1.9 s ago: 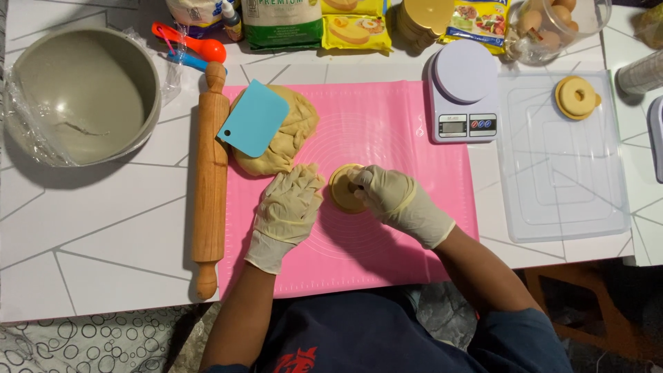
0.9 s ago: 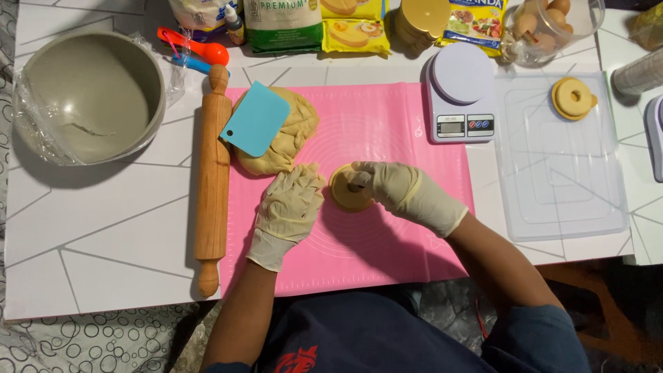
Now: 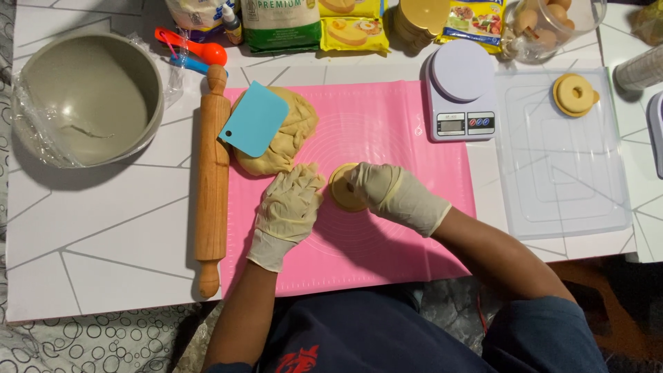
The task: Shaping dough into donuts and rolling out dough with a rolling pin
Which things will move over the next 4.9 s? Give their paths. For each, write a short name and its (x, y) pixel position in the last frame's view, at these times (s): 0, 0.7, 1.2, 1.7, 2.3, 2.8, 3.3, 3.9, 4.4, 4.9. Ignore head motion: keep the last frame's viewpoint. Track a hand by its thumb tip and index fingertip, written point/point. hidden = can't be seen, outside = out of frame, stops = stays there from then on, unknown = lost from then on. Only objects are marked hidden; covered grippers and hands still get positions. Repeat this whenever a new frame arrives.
small metal tube cutter: hidden hidden hidden hidden (366, 178) (358, 172) (332, 184) (353, 205) (349, 206) (345, 196)
left hand: (317, 201)/(322, 180) (316, 202)/(322, 179) (317, 202)/(323, 180) (317, 201)/(323, 180) (318, 199)/(324, 181) (326, 193)/(317, 171) (328, 202)/(319, 174) (346, 215)/(341, 190) (342, 215)/(338, 191) (321, 204)/(325, 186)
right hand: (362, 194)/(361, 191) (357, 195)/(363, 188) (355, 195)/(362, 186) (353, 194)/(359, 182) (358, 185)/(360, 171) (366, 164)/(365, 154) (362, 171)/(357, 149) (407, 167)/(351, 138) (366, 211)/(341, 171) (343, 208)/(343, 189)

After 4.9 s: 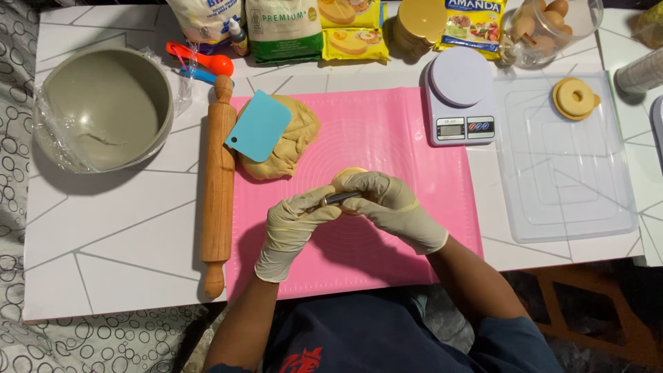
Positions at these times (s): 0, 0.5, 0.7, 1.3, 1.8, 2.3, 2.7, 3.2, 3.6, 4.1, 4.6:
small metal tube cutter: (343, 197) (342, 199) (363, 176) hidden hidden (424, 107) stops
left hand: (321, 206)/(324, 188) (334, 214)/(328, 194) (309, 188)/(307, 174) (304, 146)/(294, 143) (310, 147)/(295, 137) (306, 178)/(298, 174) (331, 204)/(320, 203) (337, 201)/(323, 198) (334, 202)/(327, 198) (331, 198)/(323, 206) (331, 194)/(323, 194)
right hand: (340, 209)/(340, 190) (344, 193)/(341, 184) (370, 171)/(370, 157) (403, 121)/(404, 108) (416, 111)/(415, 101) (403, 160)/(398, 149) (385, 202)/(387, 184) (381, 199)/(379, 186) (385, 189)/(385, 181) (385, 199)/(384, 193) (384, 188)/(386, 186)

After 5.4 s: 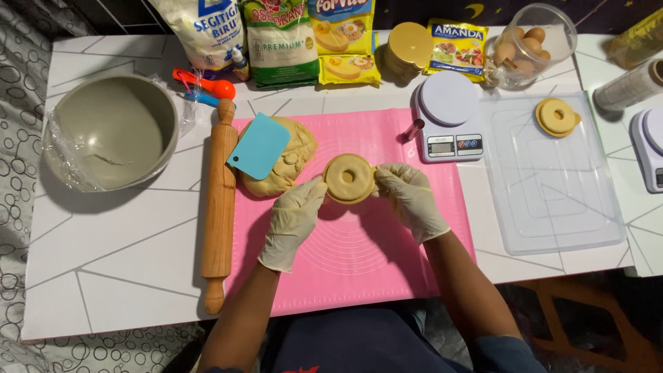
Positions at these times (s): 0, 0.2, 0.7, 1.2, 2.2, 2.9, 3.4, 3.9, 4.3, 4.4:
dough donut on a gold round base: (349, 178) (348, 167) (348, 161) (355, 168) (513, 117) (506, 118) stops
left hand: (327, 191)/(324, 179) (322, 182)/(320, 161) (316, 180)/(316, 155) (324, 187)/(325, 165) (330, 202)/(332, 192) (327, 201)/(331, 192) (324, 201)/(329, 193) (320, 197)/(327, 194) (302, 187)/(302, 178) (292, 184)/(291, 173)
right hand: (372, 170)/(376, 173) (374, 159)/(378, 161) (375, 156)/(377, 150) (382, 160)/(385, 154) (536, 124)/(554, 118) (529, 150)/(541, 137) (546, 98)/(538, 102) (458, 172)/(460, 147) (452, 166)/(459, 147) (451, 168)/(458, 147)

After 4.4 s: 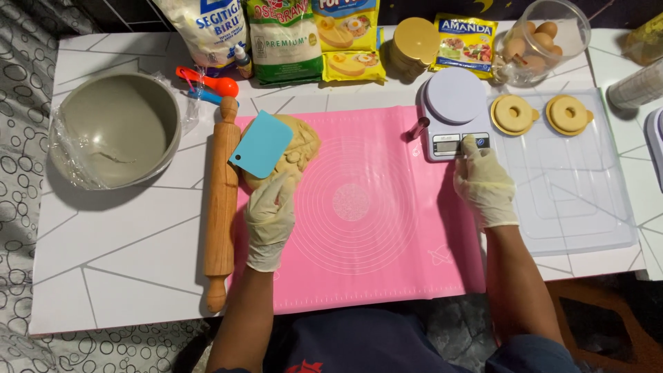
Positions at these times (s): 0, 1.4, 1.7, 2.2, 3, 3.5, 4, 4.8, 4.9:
blue plastic dough scraper: (262, 144) (302, 163) (295, 163) (287, 165) (304, 179) (297, 180) (291, 181) hidden hidden
left hand: (292, 181)/(292, 170) (262, 164)/(262, 144) (276, 145)/(266, 119) (274, 148)/(269, 122) (287, 155)/(275, 126) (249, 124)/(275, 119) (287, 146)/(270, 119) (287, 153)/(267, 136) (286, 154)/(267, 136)
right hand: (456, 166)/(463, 143) (316, 167)/(318, 161) (323, 164)/(307, 158) (309, 165)/(308, 166) (321, 185)/(319, 179) (304, 172)/(306, 177) (293, 186)/(307, 183) (279, 189)/(295, 185) (277, 191)/(295, 187)

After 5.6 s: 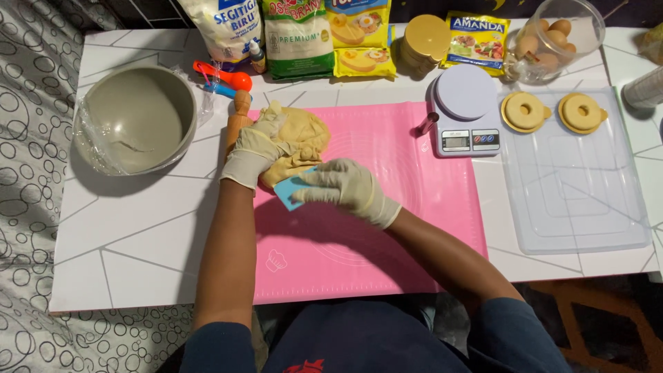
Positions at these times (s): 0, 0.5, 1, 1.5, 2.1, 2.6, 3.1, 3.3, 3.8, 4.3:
blue plastic dough scraper: (296, 189) (287, 193) (280, 197) (295, 181) (300, 193) (303, 181) (300, 143) (300, 141) (311, 154) (315, 147)
elongated strip of dough: hidden hidden hidden (292, 192) (298, 201) (306, 195) (306, 195) (306, 195) (306, 195) (296, 201)
left hand: (301, 146)/(283, 122) (260, 99)/(285, 114) (299, 133)/(274, 112) (252, 95)/(277, 113) (262, 95)/(275, 111) (270, 99)/(273, 110) (270, 99)/(264, 102) (275, 103)/(265, 102) (283, 113)/(266, 105) (297, 134)/(289, 111)
right hand: (305, 203)/(299, 197) (279, 185)/(288, 185) (278, 207)/(294, 188) (298, 183)/(309, 182) (312, 183)/(291, 184) (327, 176)/(306, 178) (327, 146)/(322, 142) (317, 143)/(316, 137) (315, 176)/(317, 174) (303, 196)/(303, 190)

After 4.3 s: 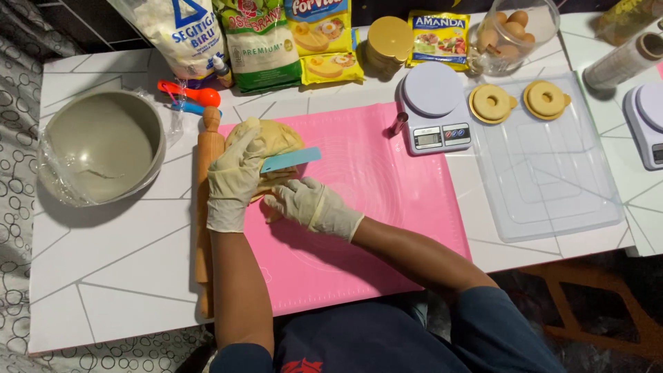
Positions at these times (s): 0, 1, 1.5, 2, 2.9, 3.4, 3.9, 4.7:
blue plastic dough scraper: (291, 160) (291, 160) (291, 160) (270, 161) (253, 186) (262, 189) (285, 166) (278, 153)
elongated strip of dough: (273, 212) (432, 79) (432, 90) stops
left hand: (269, 145)/(259, 123) (244, 144)/(250, 133) (257, 150)/(251, 135) (252, 147)/(247, 140) (247, 146)/(247, 132) (248, 142)/(242, 134) (253, 145)/(246, 137) (259, 150)/(251, 132)
right hand: (280, 206)/(280, 200) (433, 96)/(440, 74) (286, 185)/(277, 154) (285, 163)/(273, 162) (263, 174)/(268, 184) (279, 183)/(286, 187) (287, 169)/(280, 159) (279, 175)/(278, 170)

